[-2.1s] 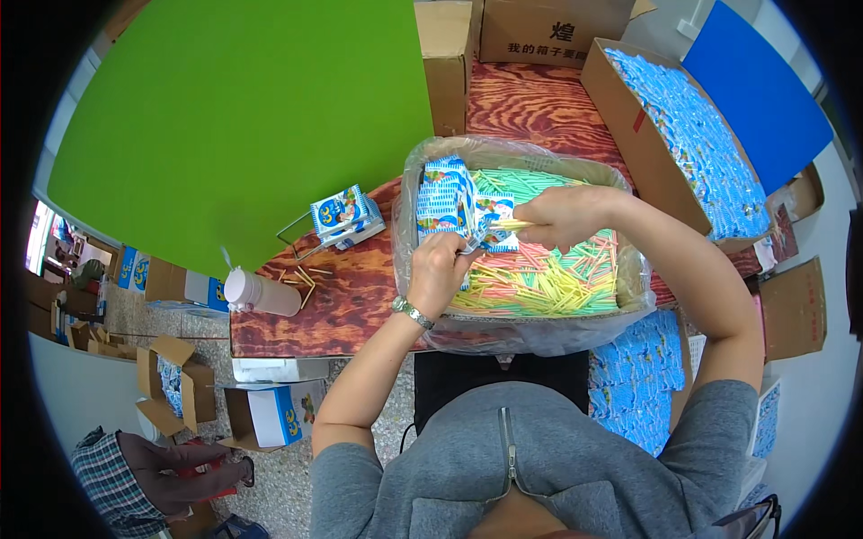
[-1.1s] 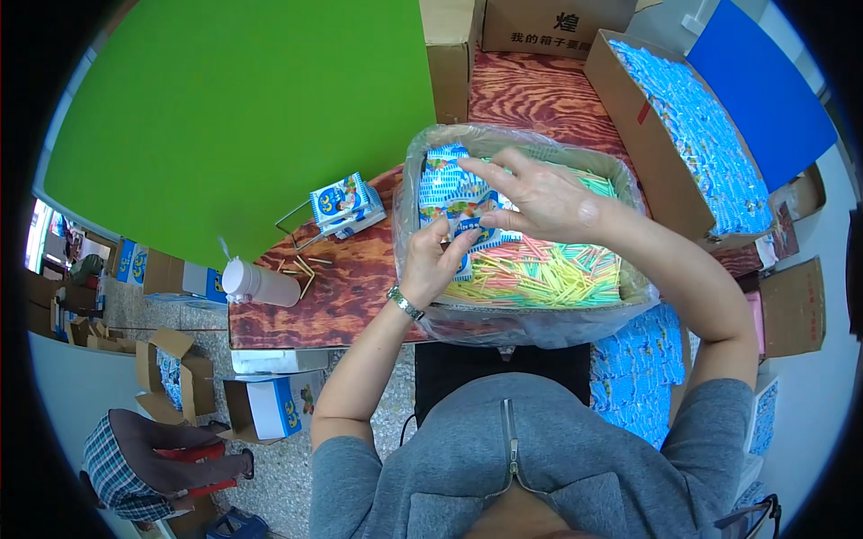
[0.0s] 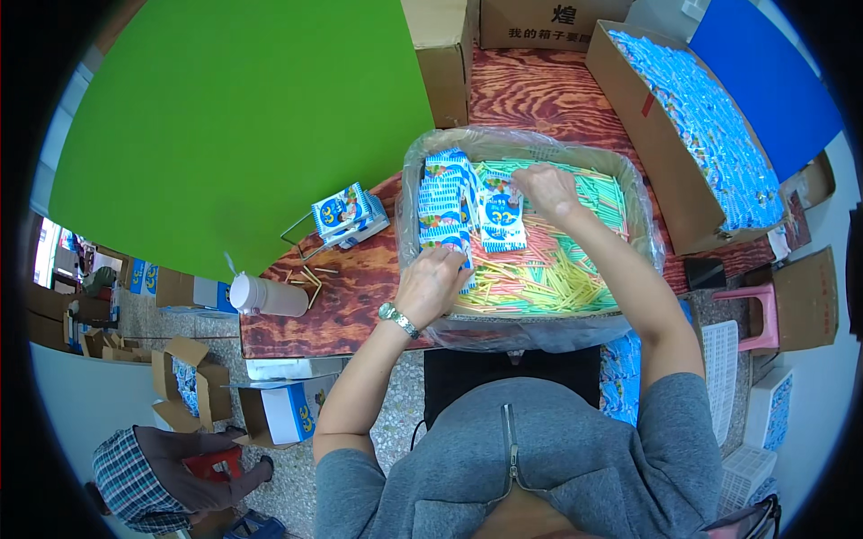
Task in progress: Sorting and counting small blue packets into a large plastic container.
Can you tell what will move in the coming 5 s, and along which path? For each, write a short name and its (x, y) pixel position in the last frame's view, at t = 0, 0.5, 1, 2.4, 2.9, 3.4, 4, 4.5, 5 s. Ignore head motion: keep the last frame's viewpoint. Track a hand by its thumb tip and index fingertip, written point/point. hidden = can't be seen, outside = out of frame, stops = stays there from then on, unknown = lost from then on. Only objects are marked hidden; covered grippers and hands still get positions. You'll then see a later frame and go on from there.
blue and white candy packet: (502, 216) (512, 232) (510, 235) (480, 238) (464, 184) (502, 203) (487, 225) (490, 233) (492, 239)
bunch of pink candy sticks: hidden hidden hidden (560, 220) (533, 252) (513, 266) (540, 224) (525, 213) (526, 224)
left hand: (468, 272)/(460, 259) (503, 238)/(497, 242) (505, 247)/(490, 247) (489, 243)/(470, 246) (479, 196)/(482, 201) (506, 200)/(514, 206) (475, 236)/(461, 232) (485, 243)/(468, 237) (485, 245)/(476, 237)
right hand: (517, 189)/(525, 184) (513, 223)/(515, 207) (528, 227)/(519, 210) (564, 231)/(576, 231) (539, 263)/(554, 264) (508, 275)/(520, 290) (544, 240)/(547, 244) (537, 230)/(551, 226) (541, 238)/(558, 223)

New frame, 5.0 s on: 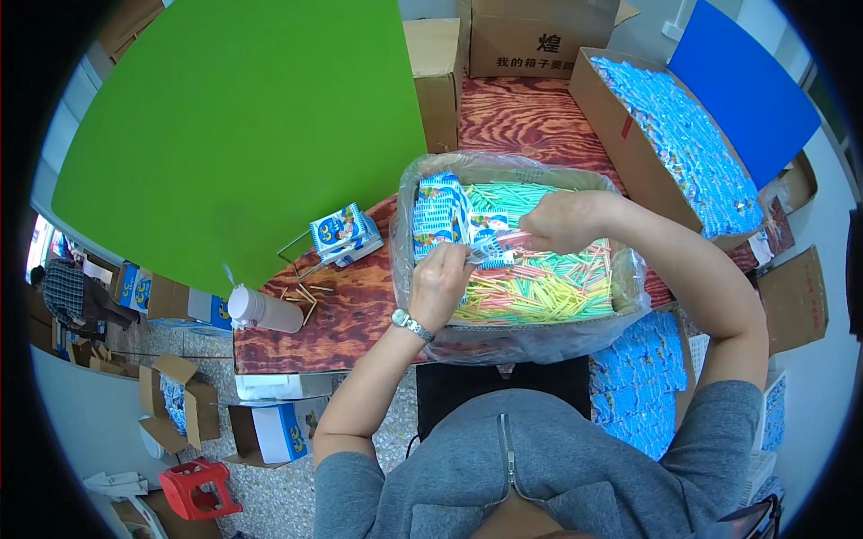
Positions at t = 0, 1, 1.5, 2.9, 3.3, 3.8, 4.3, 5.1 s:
stack of blue candy packets: (440, 213) (440, 213) (432, 224) (442, 254) (493, 208) (716, 236) (710, 334) (326, 343)
blue and white candy packet: (483, 251) (442, 277) (444, 279) hidden hidden hidden hidden hidden
left hand: (475, 261)/(467, 253) (438, 285)/(428, 237) (438, 288)/(430, 239) (437, 291)/(422, 237) (476, 209)/(454, 163) (684, 206)/(671, 186) (656, 356)/(644, 295) (324, 348)/(331, 314)
right hand: (527, 252)/(543, 238) (445, 237)/(443, 212) (446, 196)/(453, 188) (447, 287)/(434, 218) (477, 192)/(466, 147) (686, 214)/(671, 172) (637, 363)/(678, 287) (370, 353)/(367, 293)

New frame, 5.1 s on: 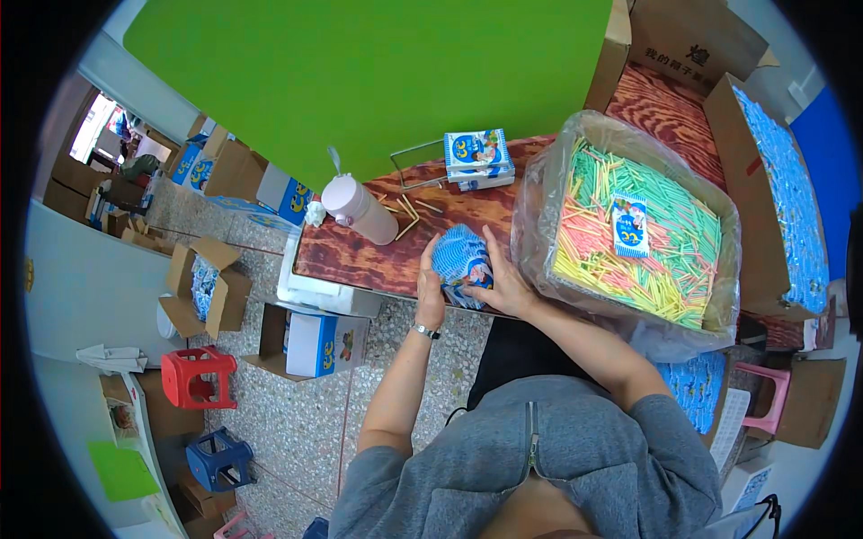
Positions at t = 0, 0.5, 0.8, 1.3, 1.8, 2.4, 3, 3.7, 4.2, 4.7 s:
stack of blue candy packets: (462, 264) (465, 262) (471, 260) (470, 254) (468, 278) (442, 304) (663, 421) (664, 456) (667, 441) hidden
left hand: (427, 269)/(437, 235) (430, 265)/(450, 241) (435, 265)/(456, 230) (484, 290)/(452, 237) (472, 296)/(454, 243) (451, 320)/(449, 295) (636, 438)/(677, 403) (597, 391)/(612, 379) (598, 401)/(608, 384) (617, 407)/(622, 386)
right hand: (467, 290)/(489, 225) (465, 302)/(491, 225) (463, 286)/(496, 215) (469, 278)/(497, 213) (489, 247)/(472, 248) (458, 337)/(465, 279) (643, 434)/(687, 411) (661, 452)/(667, 471) (662, 432)/(670, 457) (659, 435)/(669, 441)

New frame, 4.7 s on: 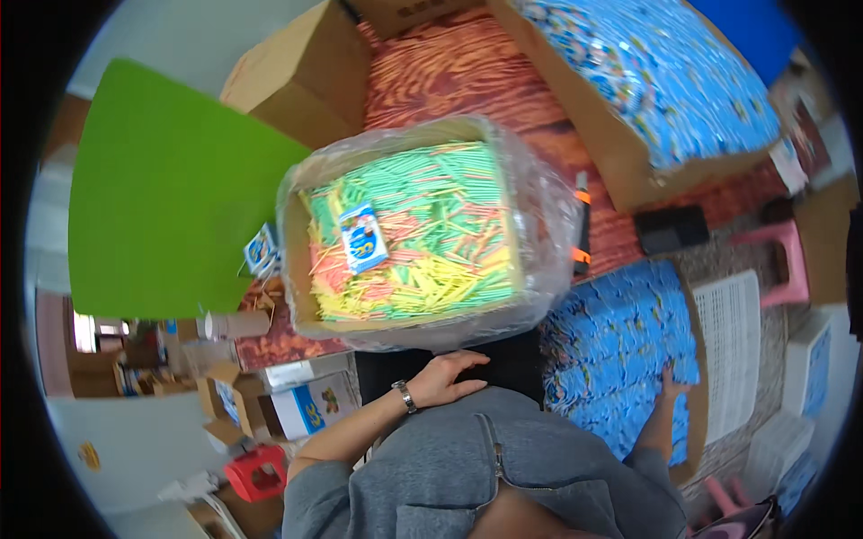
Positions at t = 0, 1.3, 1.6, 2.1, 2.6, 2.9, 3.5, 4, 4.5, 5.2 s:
plastic-lined cardboard box of candy sticks: (415, 232) (400, 247) stops
blue and white candy packet: (361, 239) (361, 239) (361, 239) (361, 239) (361, 239) (361, 239) (361, 239) (367, 262) (359, 262) (431, 266)
orange and black utility knife: (581, 226) (581, 226) (581, 226) (581, 226) (581, 226) (595, 193) hidden hidden hidden hidden
left hand: (484, 384)/(488, 358) (324, 330)/(323, 326) (324, 341)/(323, 339) (322, 337)/(323, 332) (298, 320)/(294, 315) (276, 297)/(268, 279) (365, 342)/(363, 321) (382, 316)/(374, 295) (368, 301)/(365, 295) (325, 283)/(331, 278)
right hand: (667, 365)/(687, 365) (542, 287)/(540, 244) (546, 282)/(541, 239) (537, 288)/(531, 247) (559, 276)/(569, 245) (601, 228)/(616, 203) (535, 155)/(525, 133) (372, 254)/(359, 221) (367, 255)/(360, 232) (432, 255)/(429, 237)

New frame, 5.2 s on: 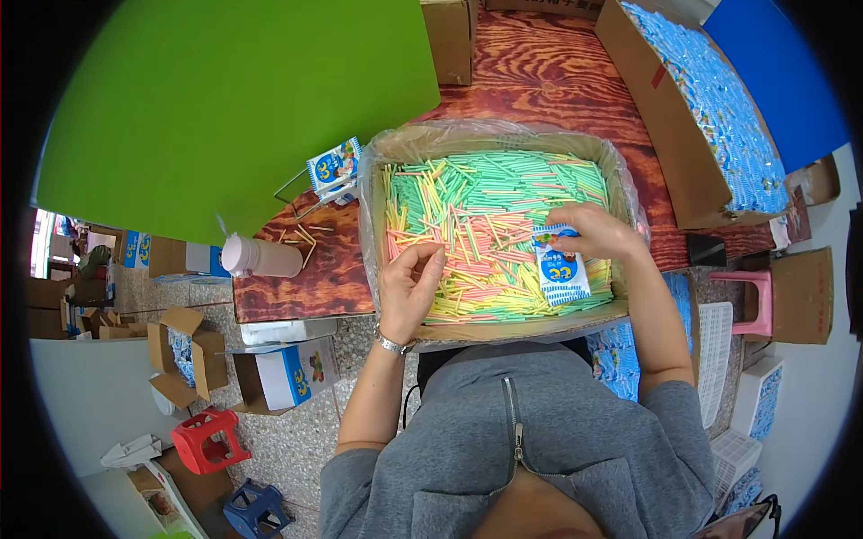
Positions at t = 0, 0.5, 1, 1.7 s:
blue and white candy packet: (560, 260) (575, 230) (560, 211) (462, 204)
blue and white candy packet: (566, 283) (578, 255) (572, 248) (572, 248)
left hand: (440, 254)/(440, 248) (437, 250)/(439, 243) (438, 237)/(435, 216) (459, 207)/(448, 215)
right hand: (556, 249)/(552, 230) (574, 213)/(575, 197) (575, 199)/(570, 190) (460, 182)/(460, 170)

